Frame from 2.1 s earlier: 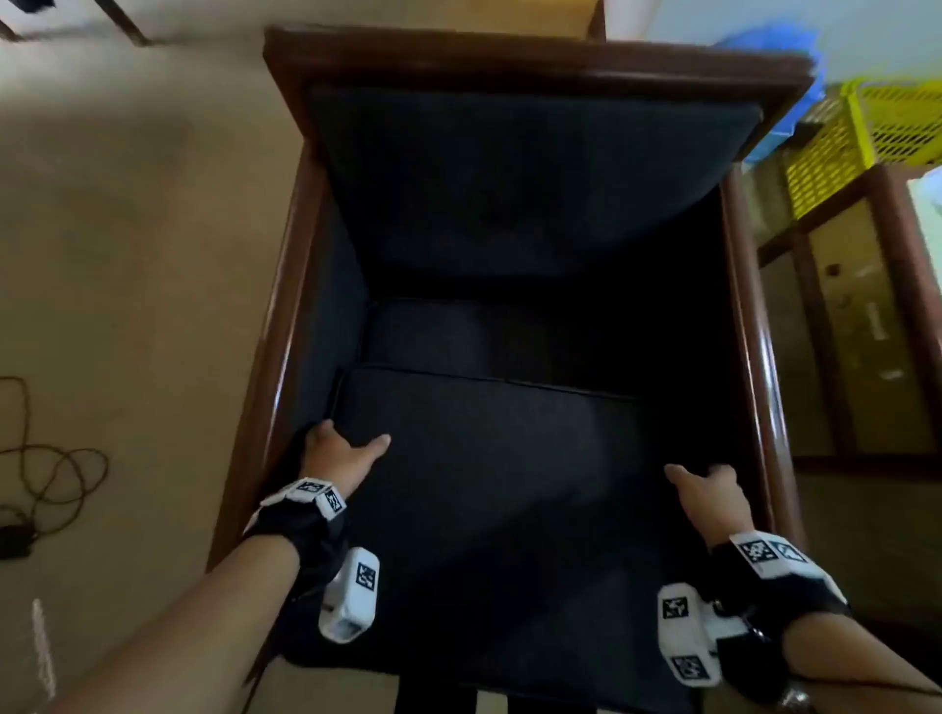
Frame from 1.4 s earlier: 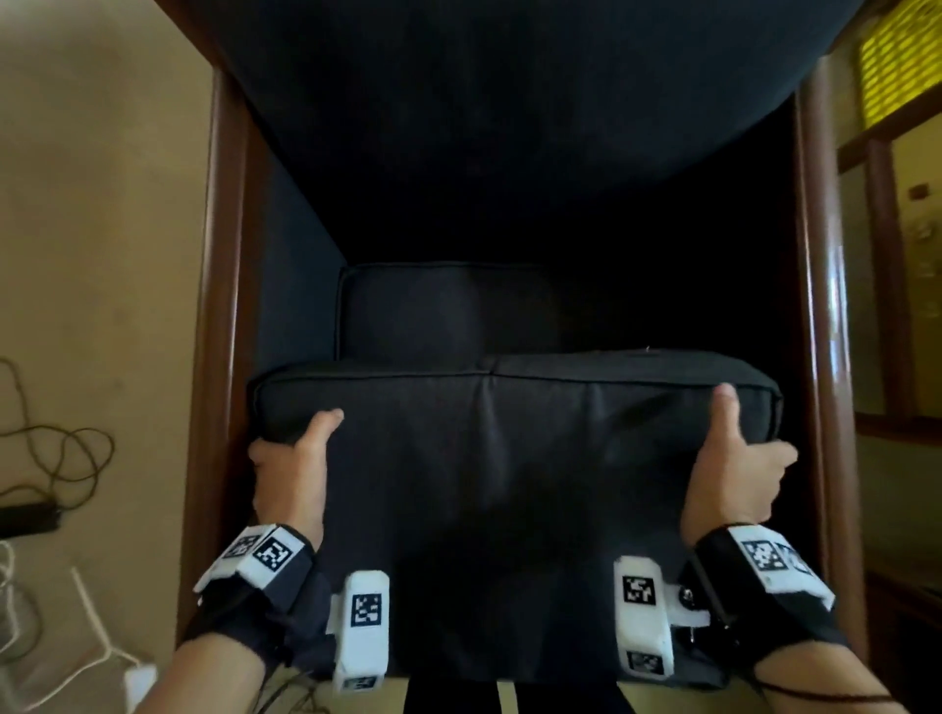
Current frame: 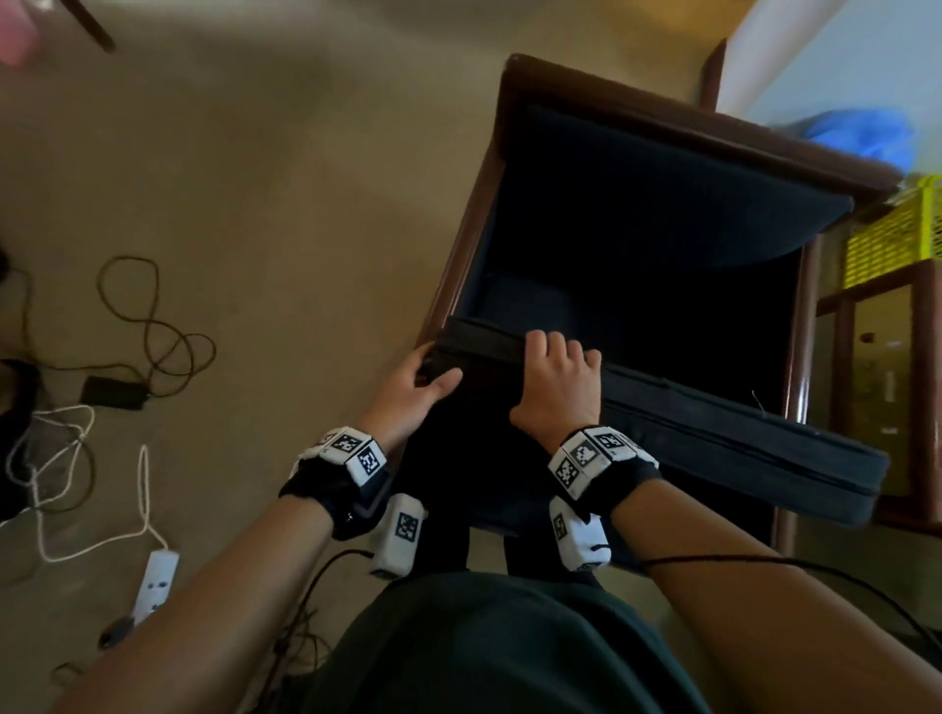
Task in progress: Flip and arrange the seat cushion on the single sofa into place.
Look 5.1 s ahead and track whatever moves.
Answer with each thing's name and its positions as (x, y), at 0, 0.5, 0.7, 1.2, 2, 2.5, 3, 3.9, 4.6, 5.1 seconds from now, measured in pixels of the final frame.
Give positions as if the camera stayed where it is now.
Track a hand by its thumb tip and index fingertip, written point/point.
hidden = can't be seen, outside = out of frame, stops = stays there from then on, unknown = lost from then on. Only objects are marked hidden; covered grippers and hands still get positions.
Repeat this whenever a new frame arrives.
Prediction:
dark grey seat cushion: (633, 449) (619, 439) (675, 434) (651, 436) (790, 433) (884, 492) (870, 463) (667, 480) (664, 400) (668, 300)
left hand: (456, 367)/(440, 346) (493, 427)/(498, 311) (542, 403)/(553, 280) (648, 454)/(656, 330) (742, 411)/(721, 277) (770, 482)/(754, 319) (776, 456)/(808, 312) (501, 342)/(480, 353) (503, 268)/(500, 283) (535, 210)/(519, 223)
right hand: (522, 407)/(535, 346) (655, 442)/(699, 362) (779, 471)/(895, 387) (776, 489)/(871, 393) (883, 486)/outside (928, 495)/outside outside (895, 449)/(846, 454) (877, 402)/(863, 407) (844, 328)/(836, 340)

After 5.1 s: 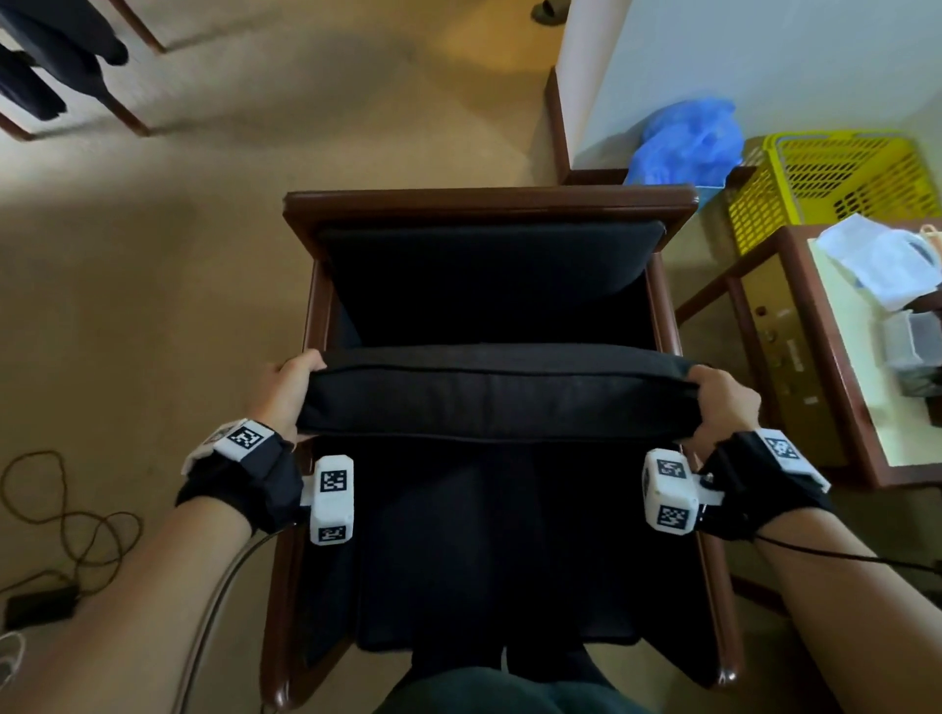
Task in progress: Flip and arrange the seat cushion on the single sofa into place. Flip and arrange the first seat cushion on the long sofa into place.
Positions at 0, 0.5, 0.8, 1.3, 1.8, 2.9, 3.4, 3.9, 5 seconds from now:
dark grey seat cushion: (497, 400) (482, 311) (486, 314) (478, 323) (464, 327) hidden hidden hidden hidden
left hand: (325, 362)/(321, 373) (336, 264)/(325, 273) (346, 270)/(332, 285) (329, 267)/(300, 294) unknown
right hand: (677, 374)/(680, 380) (630, 246)/(664, 235) (648, 249)/(695, 233) (613, 299)/(663, 267) unknown

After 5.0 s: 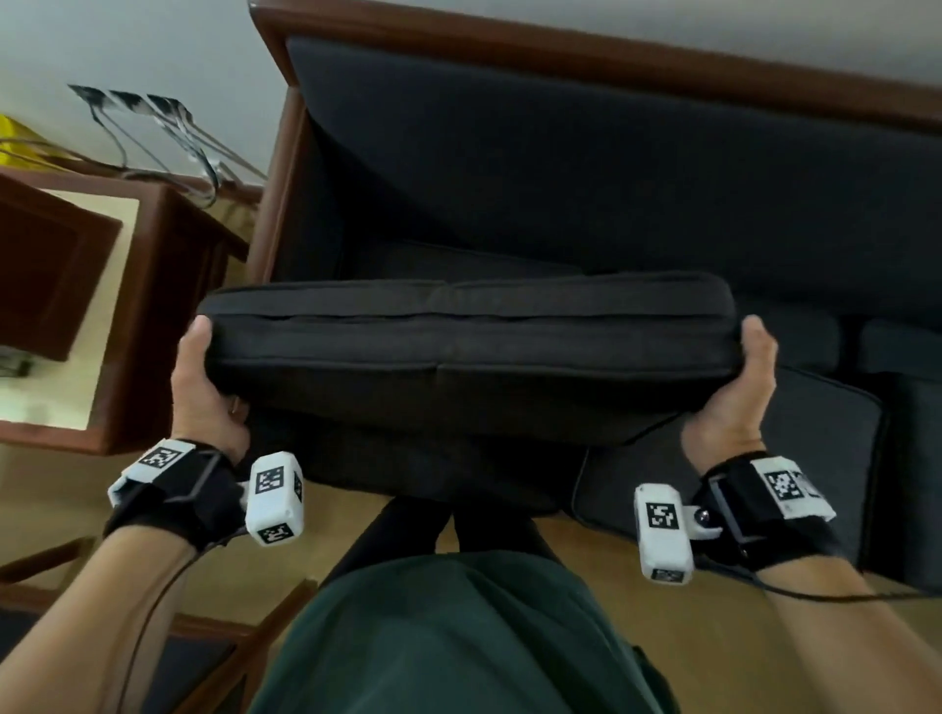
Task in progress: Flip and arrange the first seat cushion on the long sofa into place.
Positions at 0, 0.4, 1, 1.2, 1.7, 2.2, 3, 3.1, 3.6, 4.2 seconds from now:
dark grey seat cushion: (471, 368) (431, 364) (456, 408) (449, 436) (298, 375) (375, 351) (545, 392) (564, 413) (601, 440) (540, 338)
left hand: (220, 321)/(257, 331) (242, 325)/(222, 329) (192, 405)/(216, 363) (168, 444)/(219, 374) (129, 444)/(120, 277) (317, 399)/(311, 232) (399, 449)/(373, 273) (425, 480)/(421, 286) (456, 467)/(467, 341) (432, 373)/(421, 287)
right hand: (738, 312)/(692, 299) (594, 319)/(647, 275) (293, 422)/(293, 344) (314, 446)/(301, 402) (290, 426)/(308, 344) (516, 411)/(547, 293) (613, 454)/(700, 335) (573, 455)/(682, 313) (549, 498)/(659, 360) (671, 315)/(757, 228)

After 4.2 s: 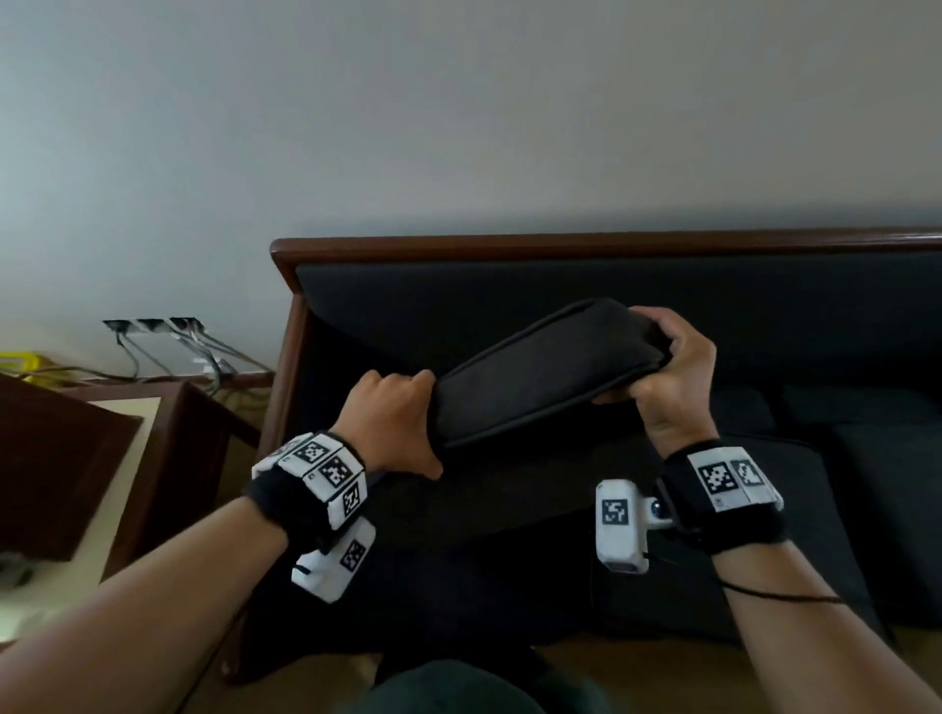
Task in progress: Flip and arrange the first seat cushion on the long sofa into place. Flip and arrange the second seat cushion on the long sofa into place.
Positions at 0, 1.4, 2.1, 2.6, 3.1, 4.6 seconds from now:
dark grey seat cushion: (515, 427) (433, 376) stops
dark grey seat cushion: (751, 545) (751, 545) (751, 545) (751, 545) (751, 545) (841, 454)

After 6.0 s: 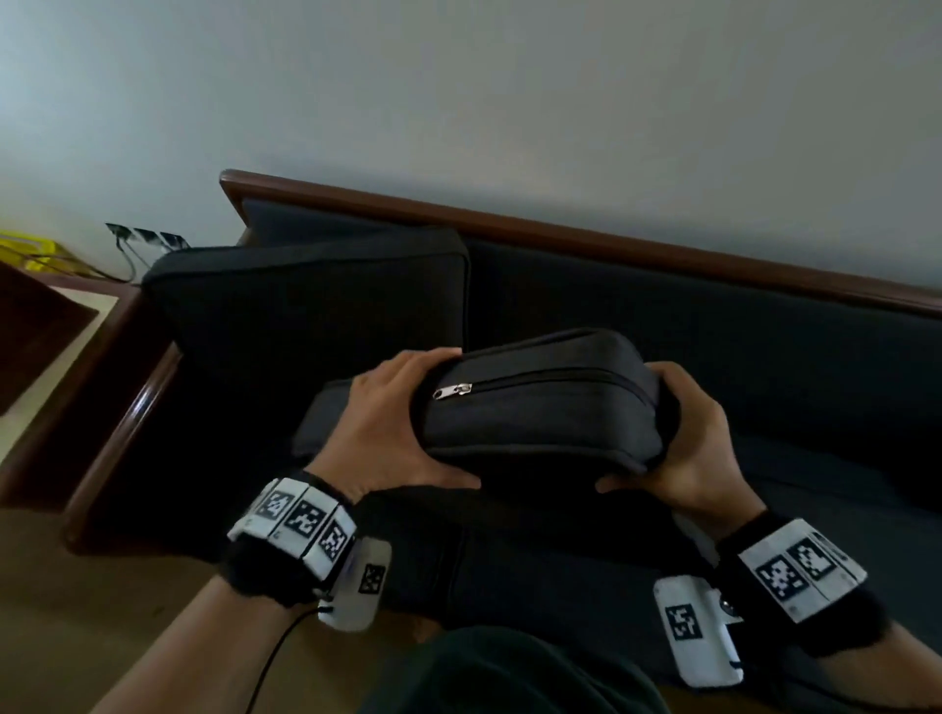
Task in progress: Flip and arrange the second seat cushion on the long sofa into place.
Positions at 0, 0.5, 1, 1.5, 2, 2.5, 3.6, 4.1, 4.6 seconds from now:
dark grey seat cushion: (508, 434) (500, 454) (541, 444) (640, 456) (688, 489) (539, 495) (580, 404) (572, 360) (568, 354)
left hand: (478, 484)/(461, 355) (560, 497)/(541, 380) (526, 440)/(492, 337) (648, 461)/(610, 336) (642, 512)/(642, 430) (628, 539)/(622, 455) (501, 327)/(478, 323) (498, 357)/(482, 342) unknown
right hand: (587, 494)/(617, 384) (631, 505)/(662, 396) (666, 491)/(678, 397) (708, 497)/(709, 368) (810, 516)/(850, 423) (764, 569)/(756, 482) (769, 371)/(764, 372) (720, 381)/(734, 385) unknown

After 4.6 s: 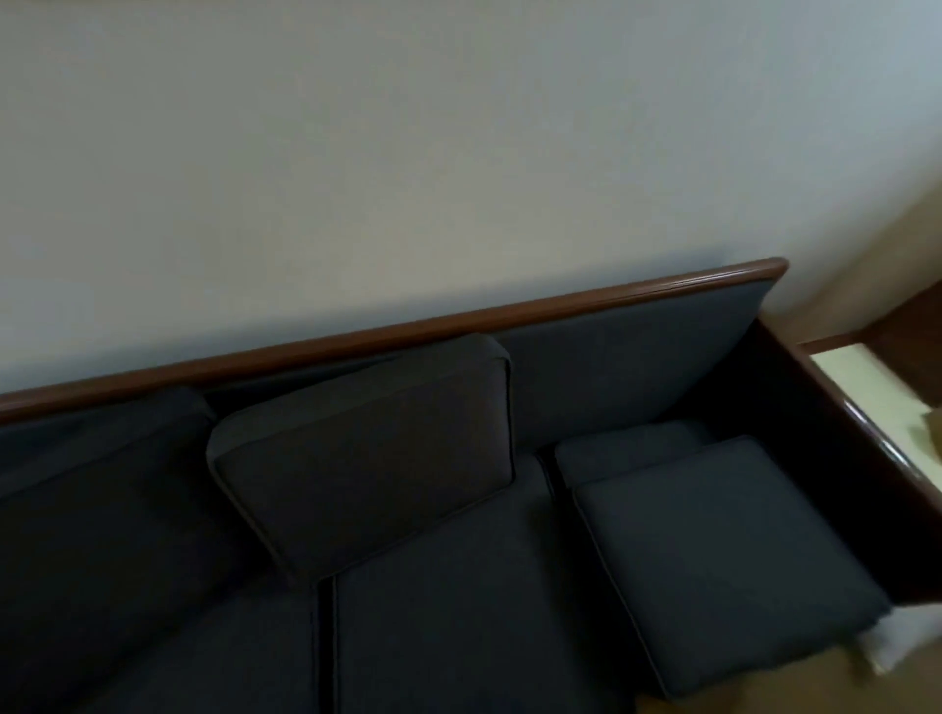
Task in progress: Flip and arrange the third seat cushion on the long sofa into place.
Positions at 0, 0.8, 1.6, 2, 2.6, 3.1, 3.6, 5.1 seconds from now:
dark grey seat cushion: (724, 556) (724, 556) (724, 556) (724, 556) (711, 559) (746, 524) (751, 492) (738, 576)

